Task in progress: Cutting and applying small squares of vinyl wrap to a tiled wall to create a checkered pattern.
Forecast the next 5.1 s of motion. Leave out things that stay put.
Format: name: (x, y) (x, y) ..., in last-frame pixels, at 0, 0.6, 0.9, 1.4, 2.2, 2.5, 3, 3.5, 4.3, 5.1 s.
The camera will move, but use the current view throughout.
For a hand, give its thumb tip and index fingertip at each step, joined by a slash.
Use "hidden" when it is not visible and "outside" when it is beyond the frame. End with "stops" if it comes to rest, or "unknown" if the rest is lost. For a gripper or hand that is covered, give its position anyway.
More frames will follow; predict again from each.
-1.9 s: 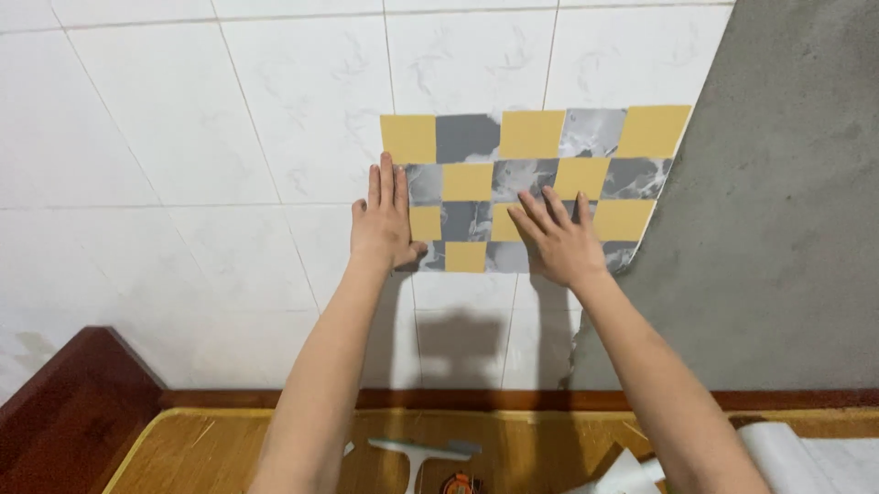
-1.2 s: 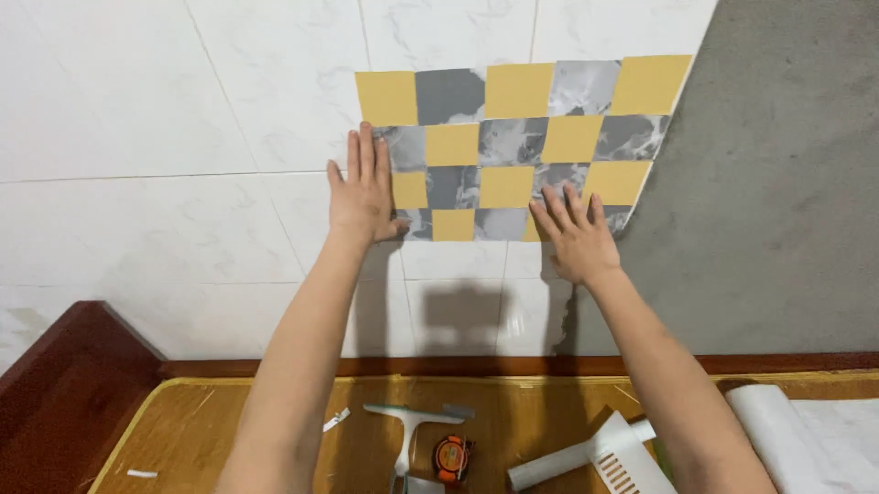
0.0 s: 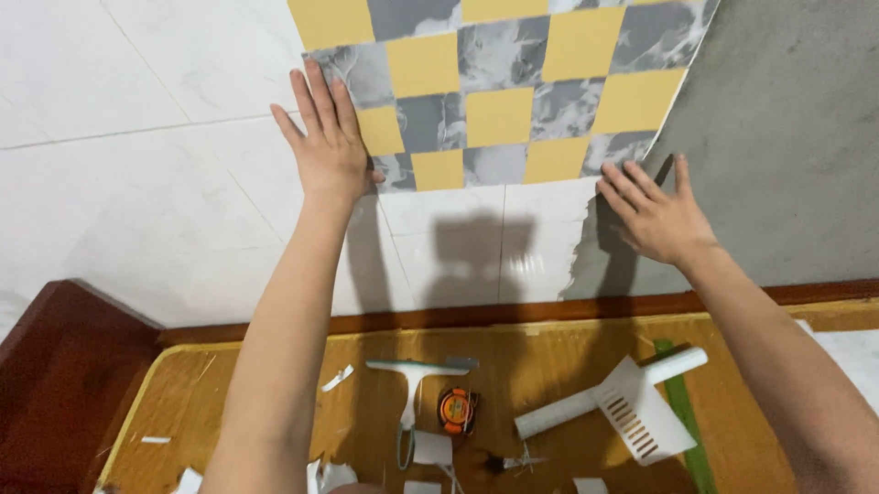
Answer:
left hand: (384, 168)/(331, 77) (380, 170)/(334, 78) (374, 182)/(341, 84) (358, 182)/(337, 86) (361, 183)/(333, 85) (359, 184)/(334, 84) (364, 181)/(337, 82) (371, 186)/(341, 91) (383, 185)/(353, 91) (338, 119)/(323, 65)
right hand: (619, 233)/(603, 182) (583, 100)/outside (613, 120)/(622, 17) (629, 127)/(653, 22) (660, 120)/(678, 31) (675, 117)/(685, 29) (689, 109)/(699, 25) (689, 119)/(692, 38) (660, 114)/(665, 12) (679, 133)/(689, 29)

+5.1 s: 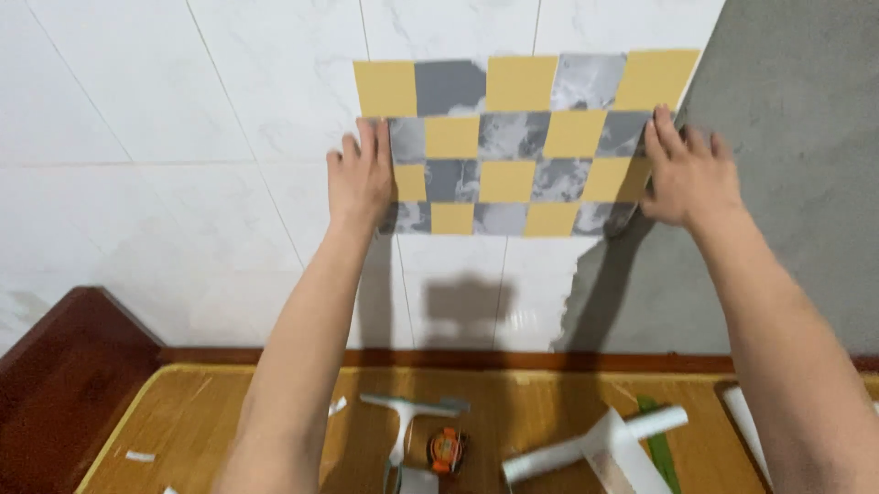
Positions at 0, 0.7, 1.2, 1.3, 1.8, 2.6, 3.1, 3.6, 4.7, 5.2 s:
small white backing paper: outside outside outside outside outside (555, 489) (551, 488) (554, 454) (586, 457) hidden
thin white paper strip: (338, 405) (338, 405) (338, 405) (338, 405) (338, 405) (338, 405) (338, 405) (318, 400) hidden hidden
left hand: (379, 160)/(375, 120) outside outside outside outside outside (422, 437)/(420, 424) (349, 394)/(351, 387) outside (472, 489)/outside
right hand: (651, 199)/(655, 122) (674, 440)/(685, 418) (636, 492)/(635, 461) (618, 485)/(610, 454) outside/(558, 490) outside/(544, 482) outside/(540, 485) (529, 452)/(550, 471) (646, 437)/(588, 430) (480, 476)/(488, 482)

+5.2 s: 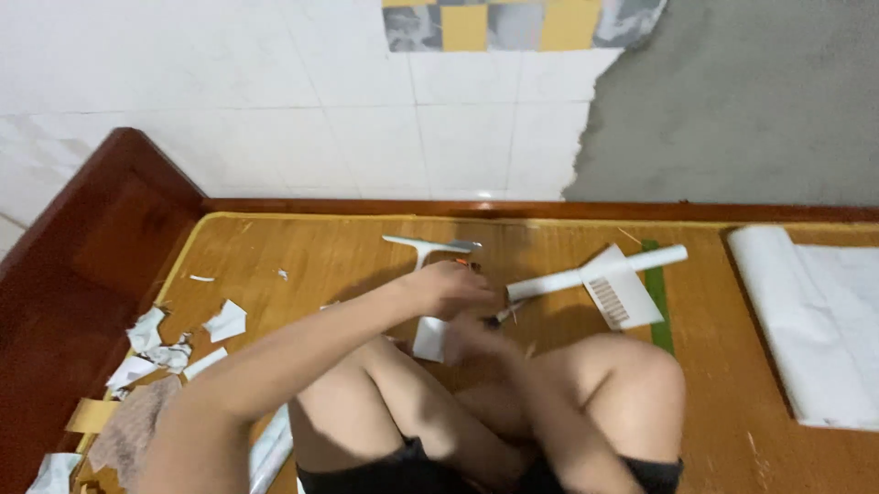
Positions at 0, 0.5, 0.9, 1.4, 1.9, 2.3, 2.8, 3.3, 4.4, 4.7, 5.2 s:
white comb-slotted scraper: (619, 290) (619, 290) (619, 290) (619, 290) (619, 290) (619, 290) (619, 290) (619, 290) (619, 290) (598, 289) (620, 276)
yellow vinyl square: hidden hidden hidden (443, 268) (477, 202) (479, 216) (488, 223) (502, 220) (420, 217) (379, 280) (366, 304)
crumpled white backing paper: (325, 314) (325, 314) (315, 312) (289, 346) (244, 335) stops
left hand: (465, 289)/(483, 303) (208, 312)/(214, 309) (362, 307)/(357, 282) (292, 326)/(289, 326) (395, 217)/(401, 204) (455, 212)/(462, 218) (454, 220)/(464, 225) (459, 220)/(476, 224) (400, 223)/(399, 224) (378, 273)/(382, 273) (487, 286)/(484, 260)
right hand: (480, 317)/(487, 323) (408, 356)/(421, 352) (401, 355)/(416, 346) (444, 261)/(450, 258) (471, 203)/(496, 195) (506, 212)/(507, 228) (531, 216)/(510, 233) (534, 233)/(525, 232) (584, 219)/(586, 202) (571, 301)/(596, 258) (578, 270)/(604, 242)

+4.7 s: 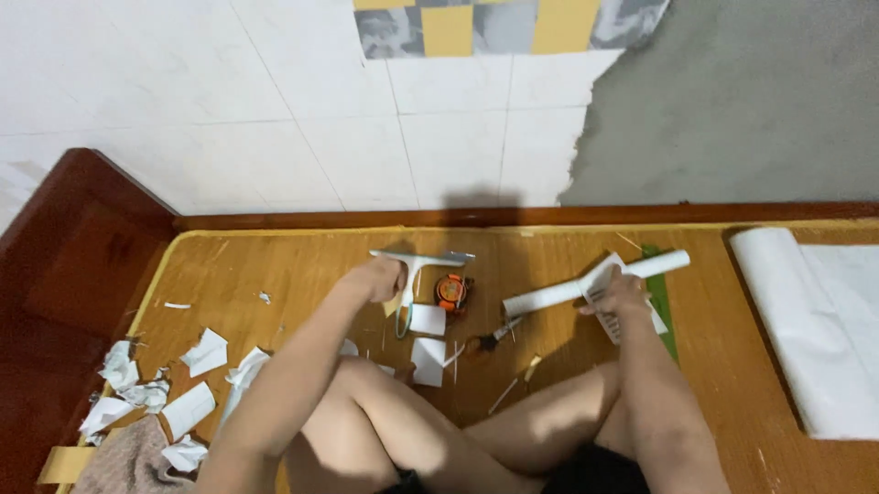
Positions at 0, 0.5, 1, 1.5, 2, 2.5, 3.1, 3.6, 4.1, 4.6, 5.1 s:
white-backed vinyl roll: (588, 287) (588, 287) (577, 261) (664, 191) (673, 198) (669, 194) (549, 265) (566, 270) (576, 266) (588, 247) (585, 261)
white comb-slotted scraper: (618, 299) (639, 282) (650, 316) (663, 325) stops
yellow vinyl square: (393, 301) (378, 323) stops
left hand: (393, 294)/(395, 293) (505, 302)/(500, 273) (502, 287)/(492, 270) (559, 304)/(550, 284) (564, 303)/(552, 281) (577, 282)/(554, 271) (545, 286)/(541, 265) (516, 322)/(509, 310) (523, 316)/(528, 300) (521, 321)/(530, 288) (503, 335)/(497, 341)
right hand: (590, 312)/(614, 266) (596, 279)/(620, 248) (611, 277)/(632, 266) (604, 233)/(604, 227) (584, 251)/(600, 235) (578, 258)/(592, 240) (549, 290)/(553, 261) (573, 293)/(577, 271) (582, 296)/(585, 273) (608, 253)/(598, 243) (595, 250)/(588, 256)

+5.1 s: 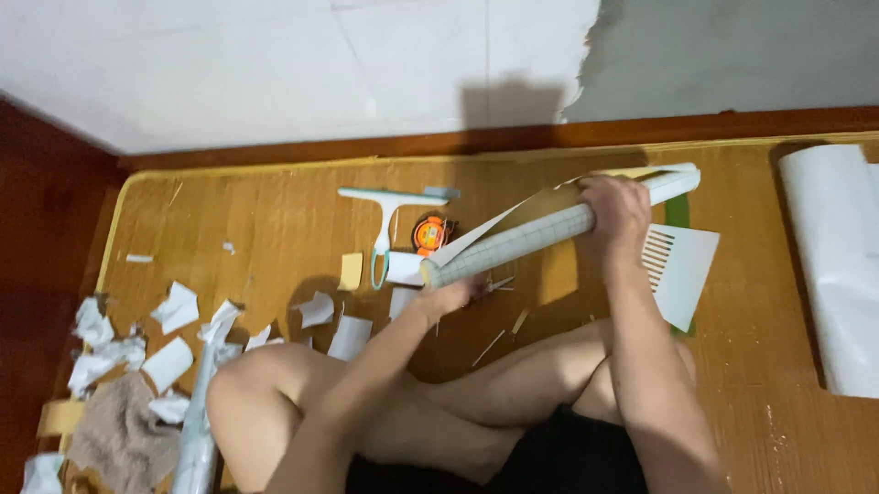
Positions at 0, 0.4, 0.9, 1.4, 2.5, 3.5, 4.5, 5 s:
white-backed vinyl roll: (563, 224) (542, 206) (537, 229) stops
orange-handled scissors: (486, 288) (486, 288) (486, 288) hidden (461, 306) (449, 260) (511, 237) (502, 246)
yellow vinyl square: (352, 270) (352, 270) (341, 252) (326, 243) stops
white backing paper square: (402, 302) (402, 302) (402, 302) (412, 277) (509, 214) hidden (530, 236) (595, 194)
left hand: (484, 278)/(478, 283) (319, 268)/(322, 258) (361, 273)/(373, 275) (361, 254)/(369, 252) (448, 298)/(461, 274) (433, 270)/(442, 261) (421, 307)/(436, 309) (451, 284)/(449, 284)
right hand: (591, 190)/(580, 199) (556, 219)/(560, 199) (458, 286)/(448, 258) (408, 281)/(410, 270) (494, 204)/(499, 211) (472, 325)/(484, 327) (523, 239)/(521, 233) (567, 178)/(567, 170)

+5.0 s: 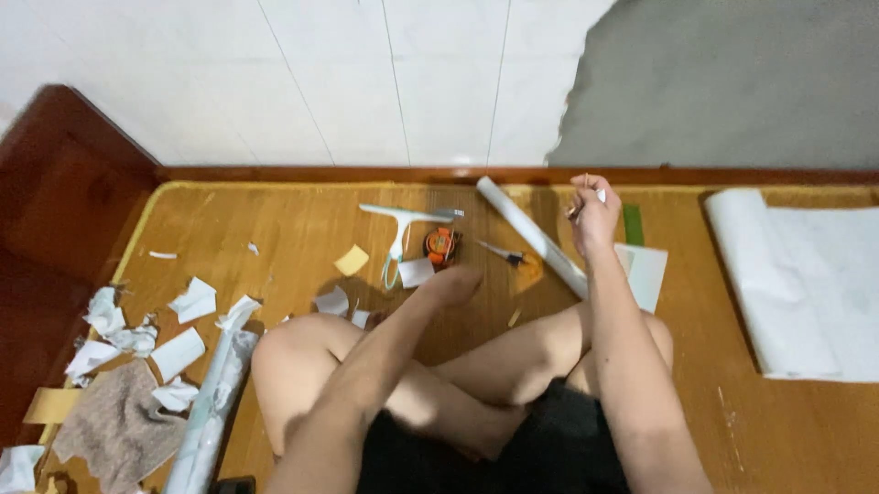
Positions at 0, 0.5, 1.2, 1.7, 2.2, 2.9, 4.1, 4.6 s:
white-backed vinyl roll: (536, 239) (536, 239) (536, 239) (536, 239) (536, 239) (536, 239) (536, 239) (571, 229)
white backing paper square: (600, 196) (580, 163) outside outside hidden hidden hidden hidden
left hand: (477, 283)/(474, 284) (578, 153)/(589, 140) outside (602, 6)/outside (522, 157)/(544, 140) (464, 216)/(465, 223) (511, 301)/(510, 306) (542, 342)/(548, 329)
right hand: (579, 185)/(579, 179) (646, 89)/(613, 151) outside outside (594, 85)/(551, 104) (514, 236)/(513, 233) (593, 315)/(588, 316) (568, 246)/(573, 250)

